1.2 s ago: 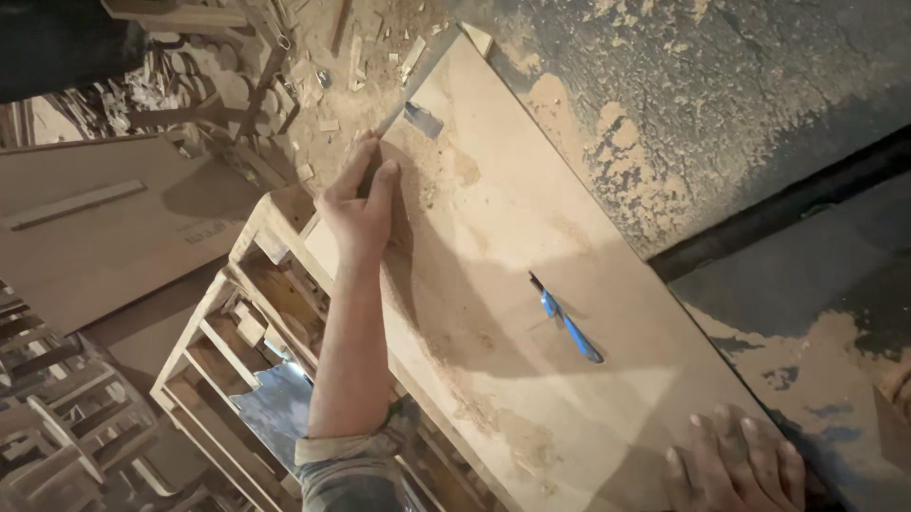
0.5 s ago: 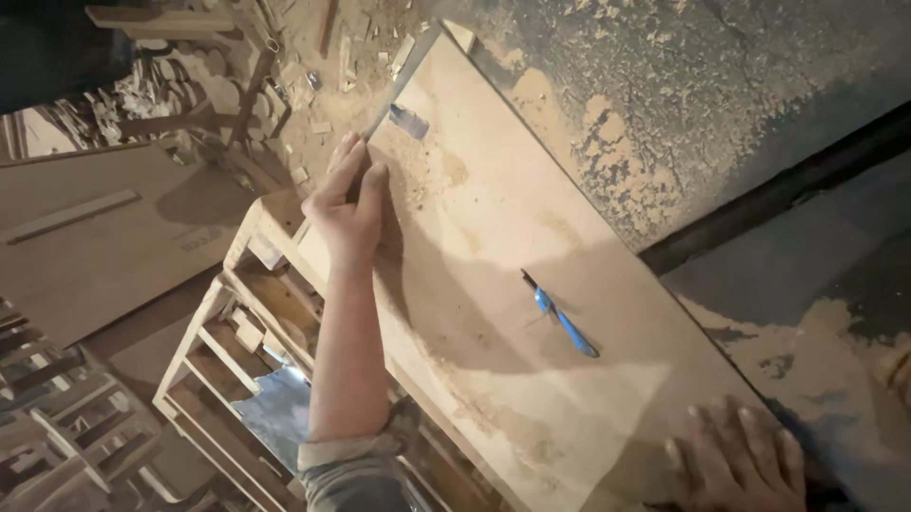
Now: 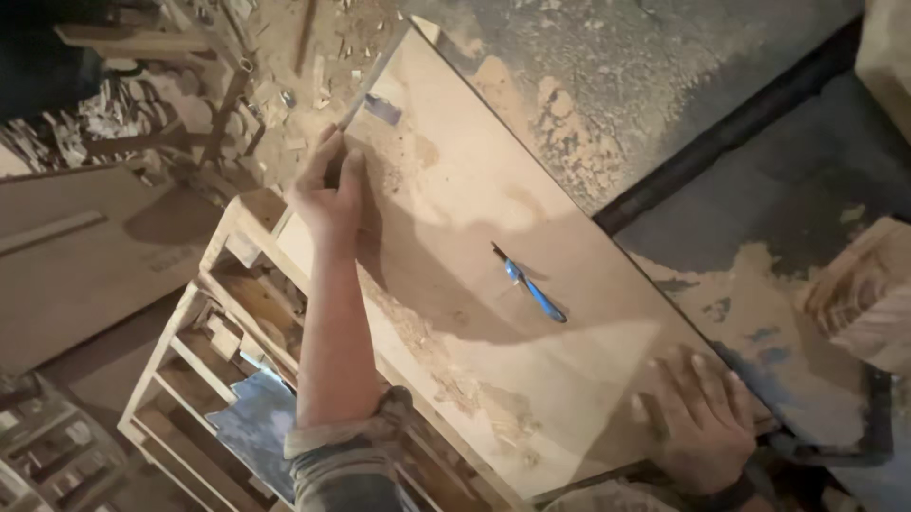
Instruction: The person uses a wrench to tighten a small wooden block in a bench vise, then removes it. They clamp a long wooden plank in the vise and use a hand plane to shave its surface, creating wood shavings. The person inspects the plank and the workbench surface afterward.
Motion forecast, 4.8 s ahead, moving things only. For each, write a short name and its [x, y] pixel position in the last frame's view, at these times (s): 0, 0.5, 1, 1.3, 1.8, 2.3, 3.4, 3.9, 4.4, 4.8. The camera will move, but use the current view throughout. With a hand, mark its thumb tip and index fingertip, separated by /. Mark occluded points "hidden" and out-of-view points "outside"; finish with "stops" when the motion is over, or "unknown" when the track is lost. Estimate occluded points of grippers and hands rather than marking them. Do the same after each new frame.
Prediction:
left hand: [354, 154]/[339, 134] [368, 149]/[343, 128] [412, 176]/[370, 142] [593, 417]/[550, 371] outside/[586, 510] [616, 458]/[569, 411] [615, 447]/[606, 420] [598, 427]/[574, 387] [604, 420]/[584, 386] [577, 461]/[561, 435]
right hand: [641, 393]/[662, 363] [656, 393]/[678, 360] [663, 377]/[679, 343] [663, 396]/[688, 351] outside [606, 425]/[594, 383] [425, 363]/[405, 307] [359, 297]/[325, 251] unknown

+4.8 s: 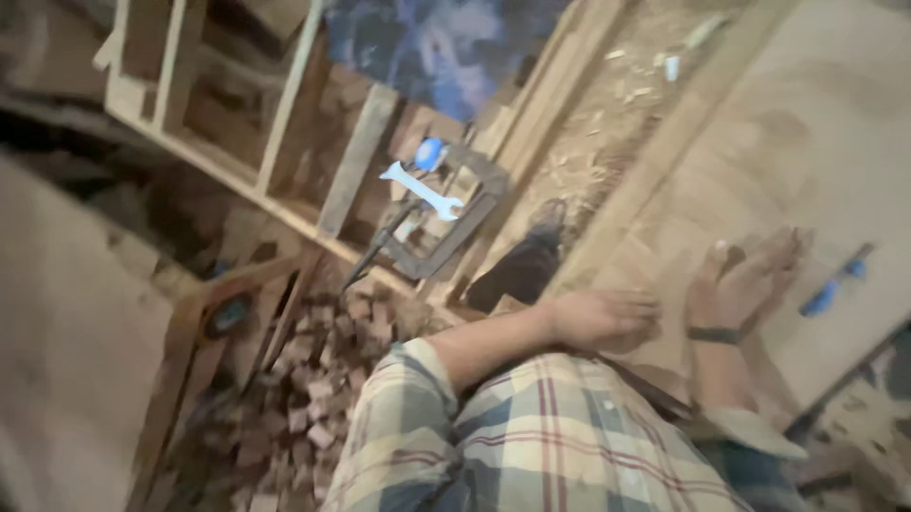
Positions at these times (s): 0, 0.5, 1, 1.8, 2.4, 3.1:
left hand: [634, 344]/[655, 327] [652, 393]/[691, 360] [593, 349]/[612, 307] [600, 311]/[621, 280] [687, 249]/[710, 208] [682, 234]/[703, 220]
right hand: [695, 239]/[740, 216] [674, 371]/[651, 315] [664, 322]/[743, 321] [846, 74]/[894, 58] outside outside

